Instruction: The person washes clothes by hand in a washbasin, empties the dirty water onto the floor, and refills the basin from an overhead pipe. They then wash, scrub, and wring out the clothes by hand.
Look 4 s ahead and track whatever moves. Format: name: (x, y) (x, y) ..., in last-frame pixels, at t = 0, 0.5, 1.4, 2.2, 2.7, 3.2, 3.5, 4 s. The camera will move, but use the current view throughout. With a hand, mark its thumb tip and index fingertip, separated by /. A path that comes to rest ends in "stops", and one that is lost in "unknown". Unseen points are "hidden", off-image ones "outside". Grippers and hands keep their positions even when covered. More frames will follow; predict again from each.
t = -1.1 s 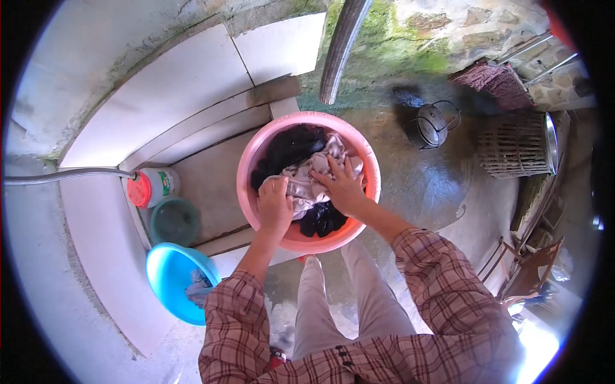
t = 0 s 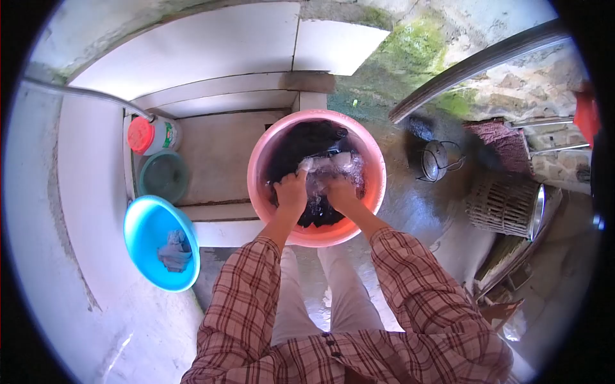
pale pinkish-beige garment: (325, 173) (374, 209) (376, 249) (384, 324) (353, 222) (370, 228) (379, 249) (349, 200)
left hand: (300, 184)/(300, 177) (349, 200)/(347, 185) (370, 231)/(340, 187) (333, 192)/(360, 200) (326, 246)/(349, 237) (372, 253)/(395, 232) (375, 263)/(395, 242) (371, 250)/(357, 236)
right hand: (330, 188)/(329, 184) (400, 210)/(397, 191) (405, 215)/(417, 194) outside (388, 143)/(381, 140) (411, 209)/(382, 209) (420, 253)/(382, 260) (343, 193)/(341, 181)

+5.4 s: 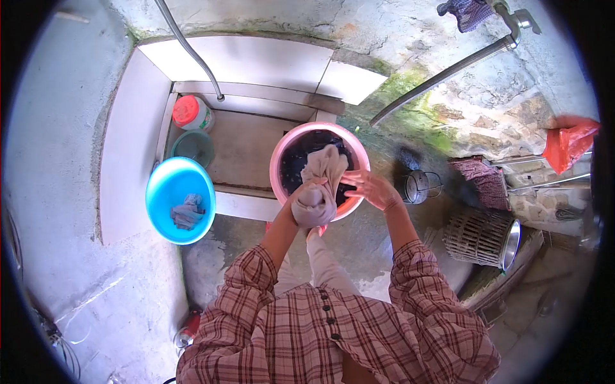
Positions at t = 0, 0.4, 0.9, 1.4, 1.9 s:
pale pinkish-beige garment: (319, 186) (343, 194) (348, 202) (342, 196) (349, 202)
left hand: (322, 180)/(326, 185) (346, 187)/(359, 191) (359, 198)/(351, 198) (349, 189)/(353, 197) (348, 185)/(366, 207)
right hand: (361, 177)/(348, 172) (380, 161)/(351, 145) (333, 170)/(335, 165) (357, 148)/(341, 149) (387, 154)/(367, 138)

